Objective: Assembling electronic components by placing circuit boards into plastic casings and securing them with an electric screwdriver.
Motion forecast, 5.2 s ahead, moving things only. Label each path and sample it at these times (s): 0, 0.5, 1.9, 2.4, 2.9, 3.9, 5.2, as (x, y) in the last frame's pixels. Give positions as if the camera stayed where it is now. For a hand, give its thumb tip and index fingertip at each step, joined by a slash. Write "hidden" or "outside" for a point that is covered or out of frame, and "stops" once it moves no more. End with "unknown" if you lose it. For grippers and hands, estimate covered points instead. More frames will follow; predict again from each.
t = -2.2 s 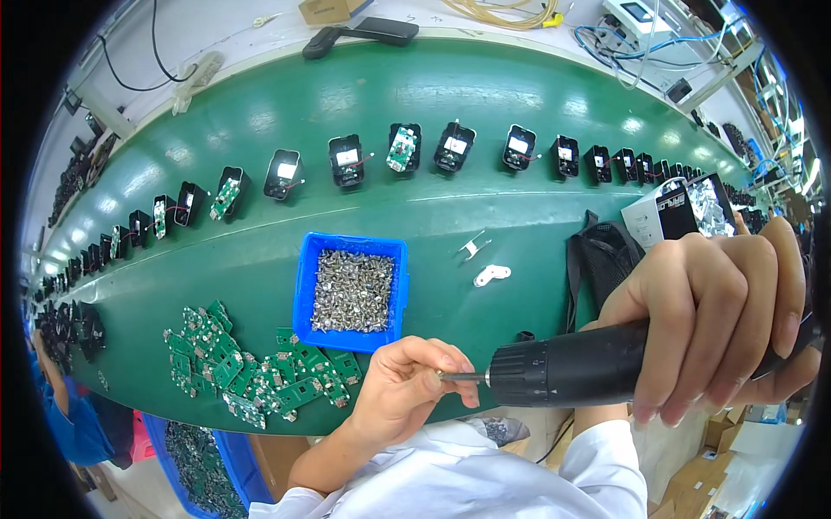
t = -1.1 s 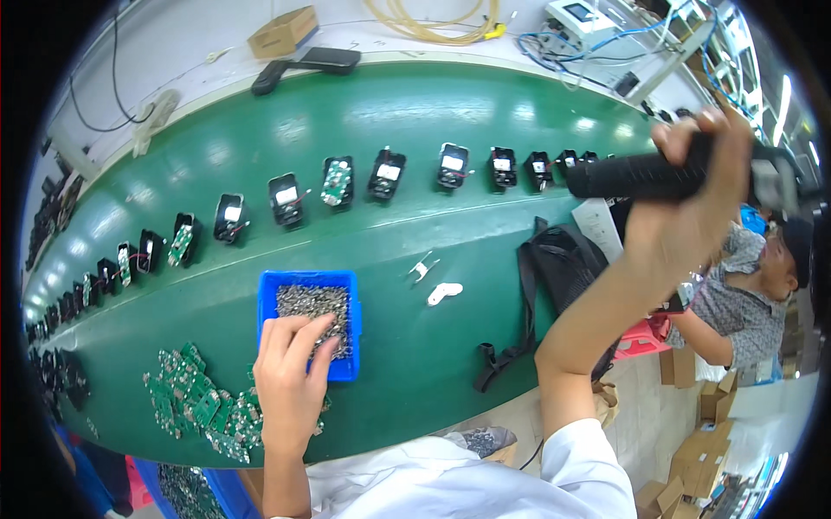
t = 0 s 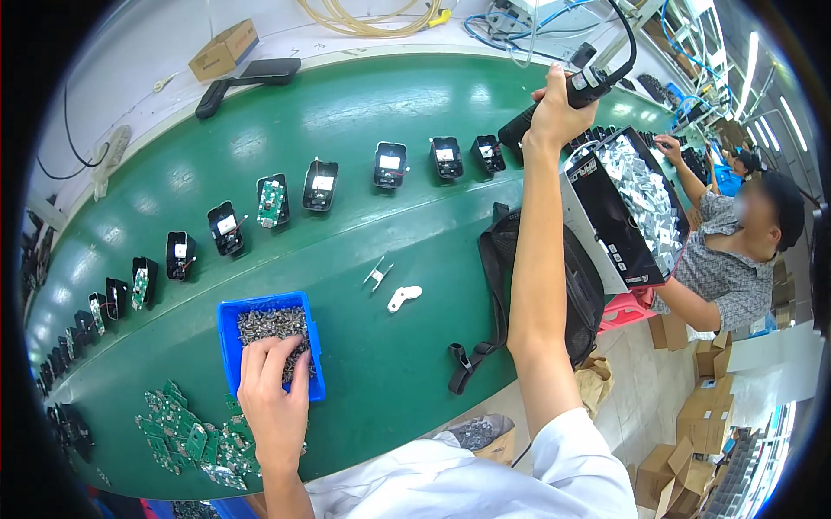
black electric screwdriver: (553, 106) (546, 111) (579, 321) (566, 307) (541, 321) (554, 312) (573, 299)
small silver screw: hidden hidden hidden hidden (366, 371) (462, 407) (449, 383)
left hand: (303, 360)/(297, 343) (308, 361)/(298, 339) (318, 346)/(313, 327) (322, 348)/(321, 332) (364, 377)/(369, 354) (465, 421)/(478, 396) (451, 391)/(454, 370)
right hand: (557, 67)/(564, 76) (551, 74)/(556, 83) (781, 316)/(763, 256) (765, 280)/(740, 199) (746, 312)/(721, 220) (707, 266)/(705, 145) (722, 284)/(694, 222)

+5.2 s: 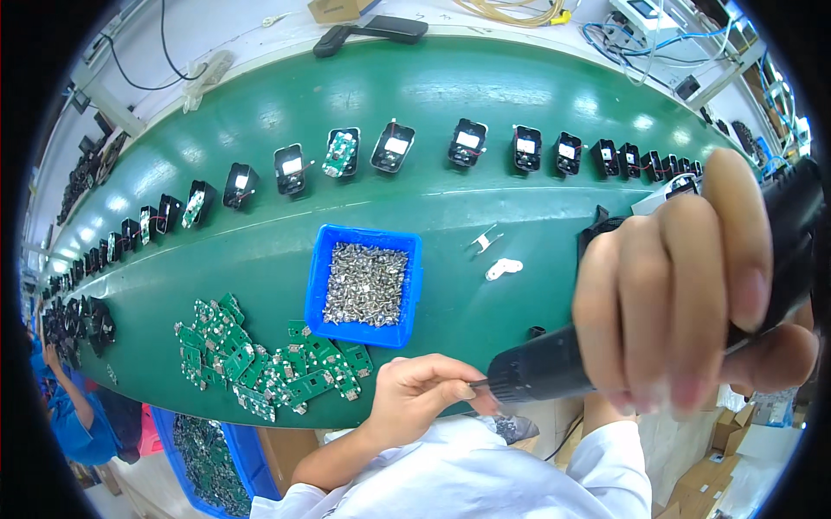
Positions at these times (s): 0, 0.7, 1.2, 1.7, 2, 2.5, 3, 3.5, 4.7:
black electric screwdriver: (623, 344) (618, 370) (711, 163) (661, 133) (653, 134) (652, 134) (648, 119) (641, 112) (647, 144)
left hand: (467, 392)/(479, 373) (478, 404)/(491, 372) (392, 306)/(392, 283) stops
right hand: (780, 386)/(779, 298) (761, 458)/(783, 394) (780, 169)/(748, 124) (682, 100)/(680, 104) (676, 101)/(674, 106) (680, 103)/(674, 107) (676, 83)/(665, 89) (668, 75)/(655, 84) (680, 118)/(662, 119)

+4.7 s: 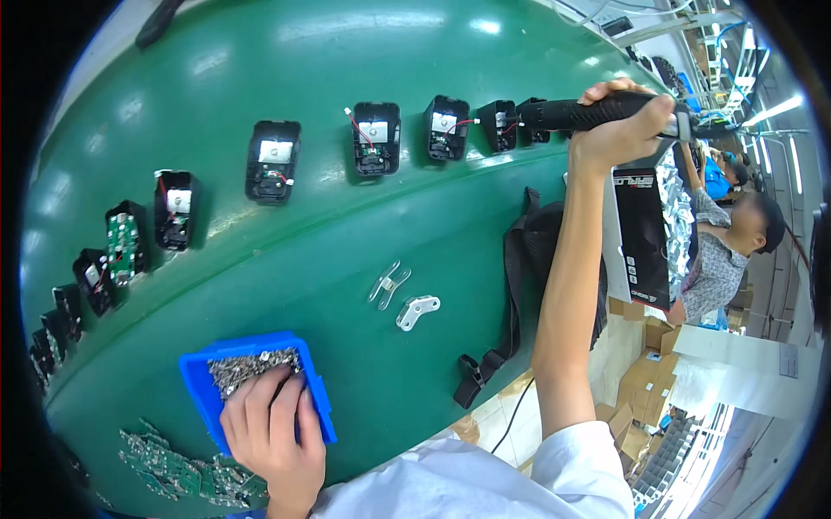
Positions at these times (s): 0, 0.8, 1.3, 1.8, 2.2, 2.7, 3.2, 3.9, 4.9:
black electric screwdriver: (608, 114) (691, 303) (712, 298) (719, 419) (703, 439) (671, 456) (680, 465) (709, 438) (628, 100)
small silver screw: hidden hidden hidden hidden hidden hidden (517, 453) (601, 479) hidden
left hand: (302, 398)/(299, 379) (312, 369)/(303, 361) (310, 363)/(304, 351) (312, 366)/(308, 345) (358, 391)/(364, 376) (496, 456)/(516, 458) (506, 458)/(524, 453) (459, 410)/(459, 398) (336, 360)/(337, 359)
right hand: (664, 94)/(633, 86) (792, 342)/(783, 274) (789, 327)/(779, 266) (772, 428)/(790, 401) unknown

